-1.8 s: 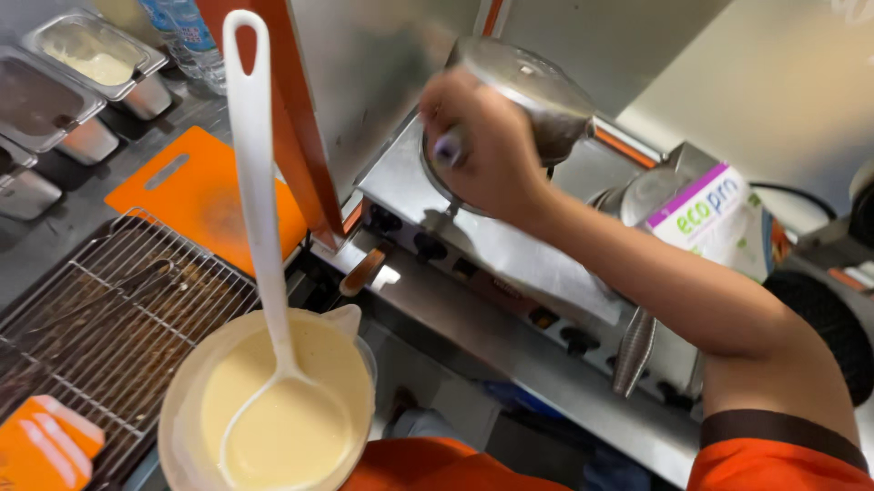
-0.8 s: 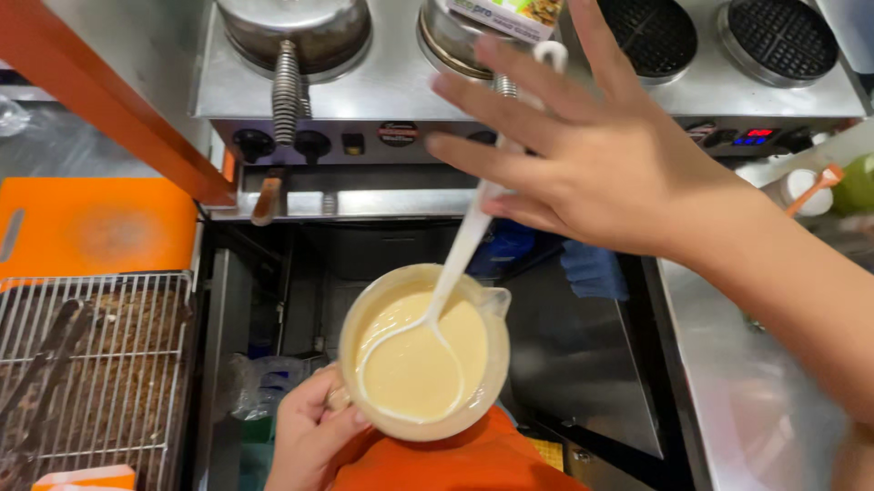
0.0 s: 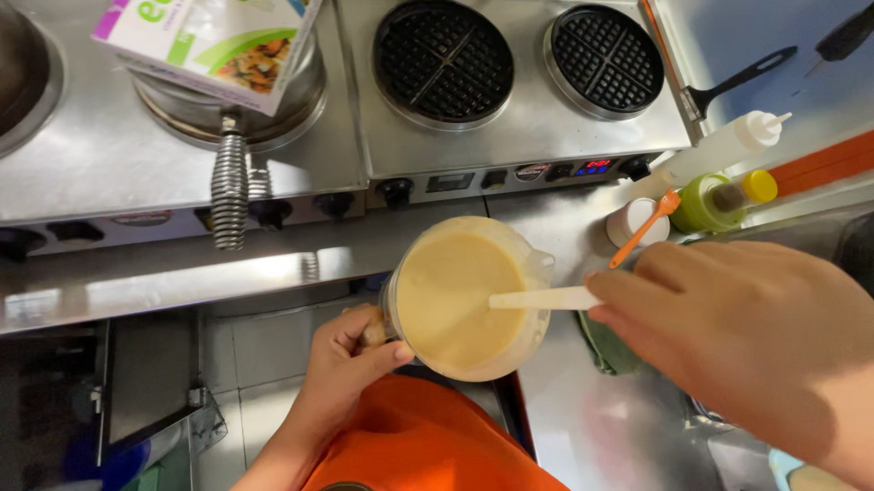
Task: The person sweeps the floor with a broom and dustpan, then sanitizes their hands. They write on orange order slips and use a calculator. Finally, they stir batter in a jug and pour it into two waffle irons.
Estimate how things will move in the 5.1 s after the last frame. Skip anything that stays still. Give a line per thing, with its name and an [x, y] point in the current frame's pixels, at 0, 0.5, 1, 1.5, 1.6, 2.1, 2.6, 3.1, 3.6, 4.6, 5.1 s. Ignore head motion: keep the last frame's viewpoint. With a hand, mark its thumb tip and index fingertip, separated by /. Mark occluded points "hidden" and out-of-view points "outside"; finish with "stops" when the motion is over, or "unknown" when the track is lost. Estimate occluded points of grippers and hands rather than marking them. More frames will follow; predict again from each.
clear plastic batter jug: [467, 297] [471, 255] [467, 247] [461, 247] [460, 249] [468, 256] [473, 260] [472, 255] [454, 239] [465, 231] [463, 223]
white plastic ladle: [553, 299] [589, 251] [586, 241] [581, 239] [580, 239] [562, 245] [565, 240] [572, 232] [570, 234] [600, 200] [609, 191]
left hand: [407, 349]/[358, 359] [413, 303]/[371, 313] [406, 295]/[363, 306] [398, 298]/[356, 309] [397, 298]/[357, 309] [406, 302]/[365, 312] [414, 303]/[373, 314] [414, 301]/[378, 314] [397, 292]/[363, 303] [401, 280]/[361, 294] [399, 274]/[360, 286]
right hand: [621, 327]/[603, 286] [682, 269]/[685, 236] [685, 270]/[685, 230] [686, 258]/[684, 218] [684, 251]/[680, 214] [646, 278]/[623, 237] [644, 276]/[606, 225] [646, 263]/[621, 218] [662, 253]/[660, 215] [718, 191]/[692, 169] [728, 195]/[709, 165]

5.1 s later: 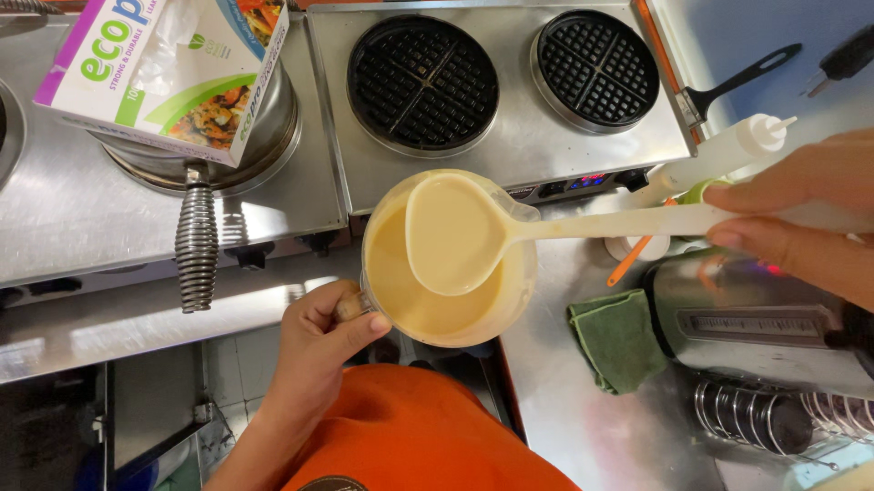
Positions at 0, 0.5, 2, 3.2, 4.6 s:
clear plastic batter jug: [448, 262] [451, 264] [442, 275] [433, 274] [434, 269]
white plastic ladle: [601, 225] [605, 216] [500, 50] [523, 112] [524, 78]
right hand: [729, 234]/[708, 199] [733, 218]/[720, 187] [542, 106]/[549, 103] [563, 151]/[574, 142] [556, 101]/[566, 98]

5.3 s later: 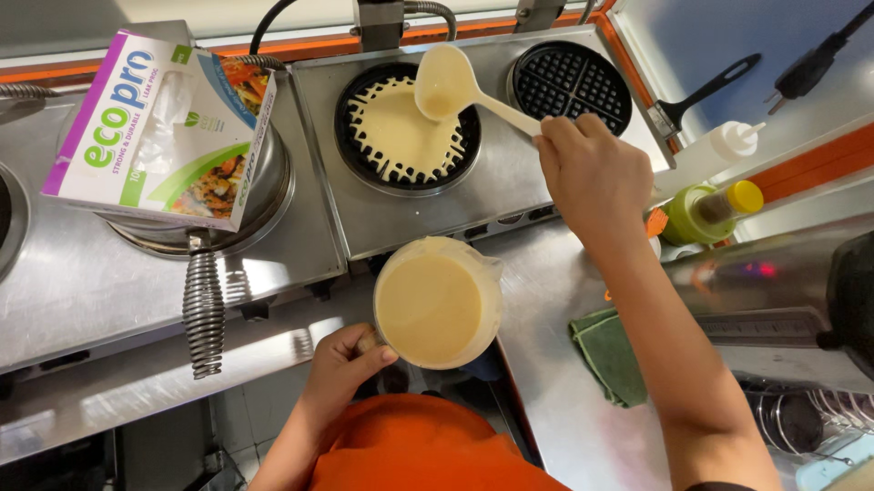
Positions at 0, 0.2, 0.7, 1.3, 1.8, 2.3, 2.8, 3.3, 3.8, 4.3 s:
white plastic ladle: [508, 113] [486, 99] [467, 106] [485, 150] [494, 142] [505, 148] [459, 145] [485, 66] [483, 149] [443, 69]
right hand: [541, 136]/[552, 134] [515, 121]/[527, 118] [501, 126]/[511, 119] [529, 172]/[540, 162] [537, 161]/[553, 158] [548, 164]/[565, 163] [505, 168]/[515, 154] [537, 89]/[544, 97] [534, 168]/[552, 175] [481, 90]/[486, 86]

